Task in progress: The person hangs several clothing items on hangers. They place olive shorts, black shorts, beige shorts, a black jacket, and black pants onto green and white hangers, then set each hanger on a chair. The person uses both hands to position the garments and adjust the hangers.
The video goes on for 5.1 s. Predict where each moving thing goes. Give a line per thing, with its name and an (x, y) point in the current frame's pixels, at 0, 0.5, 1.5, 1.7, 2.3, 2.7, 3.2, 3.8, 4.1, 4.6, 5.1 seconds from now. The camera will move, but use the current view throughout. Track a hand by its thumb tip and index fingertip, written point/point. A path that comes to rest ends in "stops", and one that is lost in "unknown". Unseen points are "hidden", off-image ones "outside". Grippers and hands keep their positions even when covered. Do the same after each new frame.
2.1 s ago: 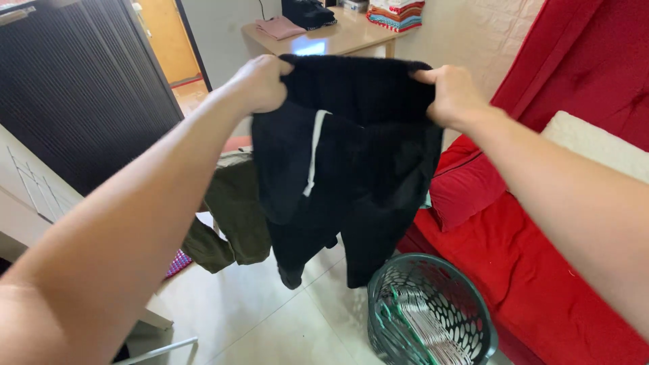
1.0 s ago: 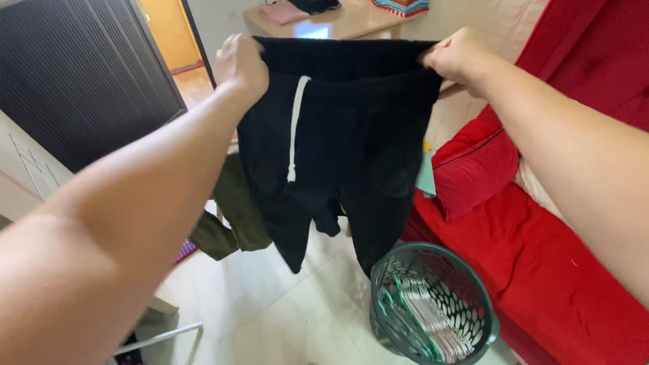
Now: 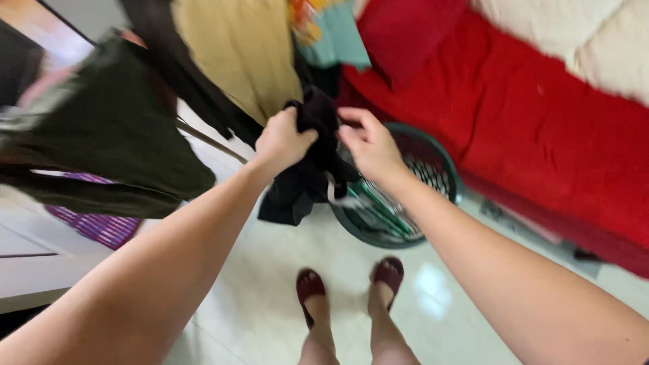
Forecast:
black drawstring pants: (309, 162) (335, 173) (278, 145) (253, 139) (165, 125) (158, 138) (172, 139) (174, 102) (148, 89) (156, 71) (181, 95)
white wire hanger: hidden hidden (473, 45) (395, 47) outside outside outside outside outside outside outside
left hand: (314, 136)/(300, 124) (341, 151)/(329, 141) (239, 114)/(253, 78) (207, 77)/(224, 43) outside outside outside outside outside outside outside
right hand: (341, 135)/(337, 119) (424, 210)/(426, 210) (636, 73)/(603, 109) (589, 24)/(592, 9) outside outside (267, 65)/(276, 60) outside outside outside outside

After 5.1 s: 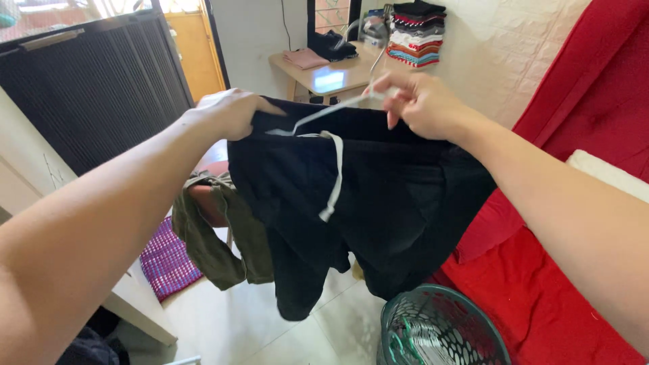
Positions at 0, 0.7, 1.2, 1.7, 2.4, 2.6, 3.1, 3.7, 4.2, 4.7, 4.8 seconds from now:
black drawstring pants: (350, 198) (352, 188) (357, 187) (348, 183) (336, 206) (318, 199) (285, 194) (284, 174) (229, 170) (232, 131) (235, 136)
white wire hanger: (370, 109) (403, 104) (393, 107) (391, 104) (373, 123) (340, 110) (304, 120) (256, 93) (183, 94) (220, 70) (225, 76)
left hand: (240, 121)/(282, 115) (238, 126)/(244, 129) (276, 115)/(261, 105) (230, 88)/(230, 92) (313, 109)/(291, 118) (282, 90)/(260, 105) (247, 100)/(226, 112) (179, 85)/(158, 118) (108, 68)/(95, 68) (176, 58)/(168, 56) (184, 63)/(177, 63)
right hand: (391, 107)/(367, 96) (436, 77)/(428, 65) (416, 87)/(403, 77) (396, 92)/(391, 96) (379, 91)/(376, 85) (397, 135)/(393, 113) (396, 135)/(396, 116) (382, 150)/(381, 134) (302, 139)/(292, 140) (294, 88)/(294, 89) (295, 93)/(296, 91)

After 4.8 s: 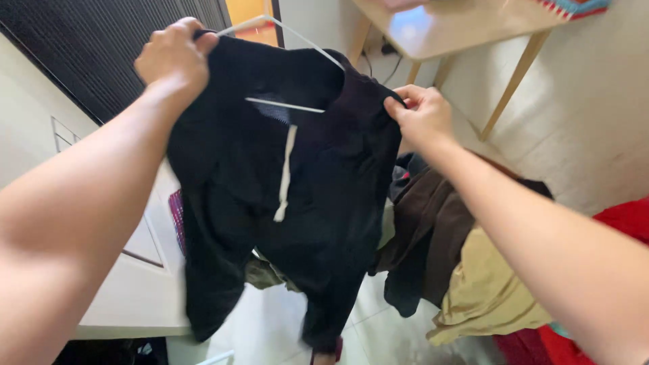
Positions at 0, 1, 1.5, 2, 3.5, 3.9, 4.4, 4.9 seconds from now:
black drawstring pants: (284, 177) (296, 224) stops
beige pants with white pockets: (487, 289) (487, 289) (503, 274) (499, 287) outside outside outside outside
left hand: (209, 32)/(198, 31) (389, 162)/(396, 161) (463, 183)/(449, 202) (500, 223)/(497, 213) outside (351, 309)/(398, 345) (368, 334)/(378, 269) (344, 364)/(368, 319)
right hand: (390, 105)/(391, 100) (468, 204)/(482, 199) (503, 231)/(507, 223) outside outside outside outside outside

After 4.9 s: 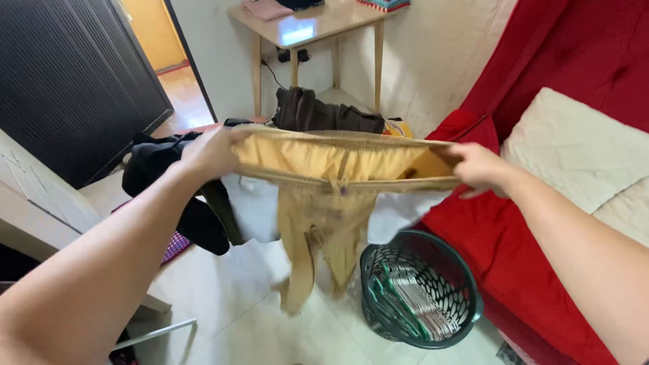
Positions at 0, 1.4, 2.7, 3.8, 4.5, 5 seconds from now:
beige pants with white pockets: (330, 198) (400, 251) (379, 217) (298, 190) (296, 181) (311, 200)
white wire hanger: hidden hidden (483, 209) (346, 99) (396, 74) (311, 130)
left hand: (239, 165)/(253, 149) (401, 230)/(410, 212) (349, 194)/(365, 176) (308, 72)/(316, 70) (294, 20)/(315, 6) (284, 101)/(296, 102)
right hand: (459, 179)/(440, 155) (443, 312)/(441, 306) (569, 253)/(566, 252) (452, 150)/(439, 152) (374, 187)/(355, 158) (427, 132)/(401, 122)

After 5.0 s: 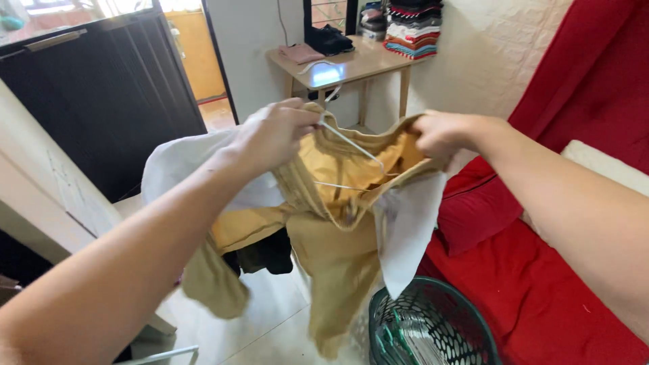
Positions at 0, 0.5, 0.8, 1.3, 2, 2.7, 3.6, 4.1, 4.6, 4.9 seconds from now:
beige pants with white pockets: (330, 218) (337, 179) (341, 170) (351, 182) (301, 195) (320, 177) (312, 171) (236, 161) (204, 174) (202, 177)
white wire hanger: (335, 154) (351, 122) (369, 104) (369, 108) (313, 106) (332, 99) (343, 78) (246, 83) (166, 110) (172, 107)
left hand: (312, 128)/(323, 129) (283, 99)/(306, 78) (236, 111)/(269, 85) (300, 102)/(307, 58) (245, 90)/(254, 82) (255, 85)/(268, 70) (249, 105)/(231, 55) (171, 68)/(173, 65) (84, 102)/(90, 97) (95, 88)/(97, 88)
right hand: (443, 162)/(418, 151) (409, 115)/(404, 112) (431, 125)/(419, 119) (433, 102)/(426, 99) (425, 91)/(416, 77) (378, 96)/(363, 77) (388, 60)/(371, 54) (358, 122)/(356, 104) (295, 157)/(292, 142) (290, 132)/(286, 133)

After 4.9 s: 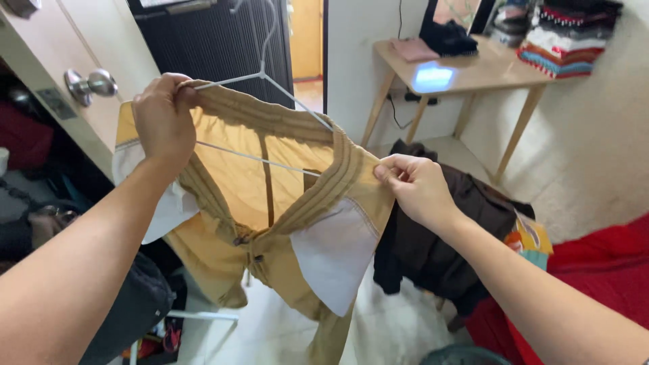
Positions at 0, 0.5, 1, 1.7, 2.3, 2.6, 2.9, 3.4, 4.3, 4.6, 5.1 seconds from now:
beige pants with white pockets: (269, 208) (298, 142) (310, 153) (313, 205) (285, 186) stops
white wire hanger: (259, 120) (303, 64) (324, 95) (307, 167) hidden hidden hidden hidden hidden hidden hidden
dark brown-black jacket: (446, 238) (446, 238) (446, 238) (446, 238) (427, 222) (444, 201) (403, 228) (402, 280) outside outside (424, 350)
left hand: (192, 87)/(193, 88) (255, 43)/(254, 46) (291, 86)/(291, 83) (347, 168)/(345, 167) (429, 166)/(427, 167) (430, 139)/(439, 152) (425, 206)/(419, 235) (391, 216)/(393, 227) (561, 237)/(538, 209) outside/(521, 316) (431, 280)/(415, 271)
right hand: (378, 171)/(374, 171) (386, 91)/(384, 91) (380, 124)/(379, 108) (374, 162)/(364, 153) (467, 200)/(463, 189) (512, 180)/(504, 205) (439, 218)/(448, 208) (439, 280)/(434, 252) (587, 319)/(571, 304) (604, 311)/(579, 299) outside

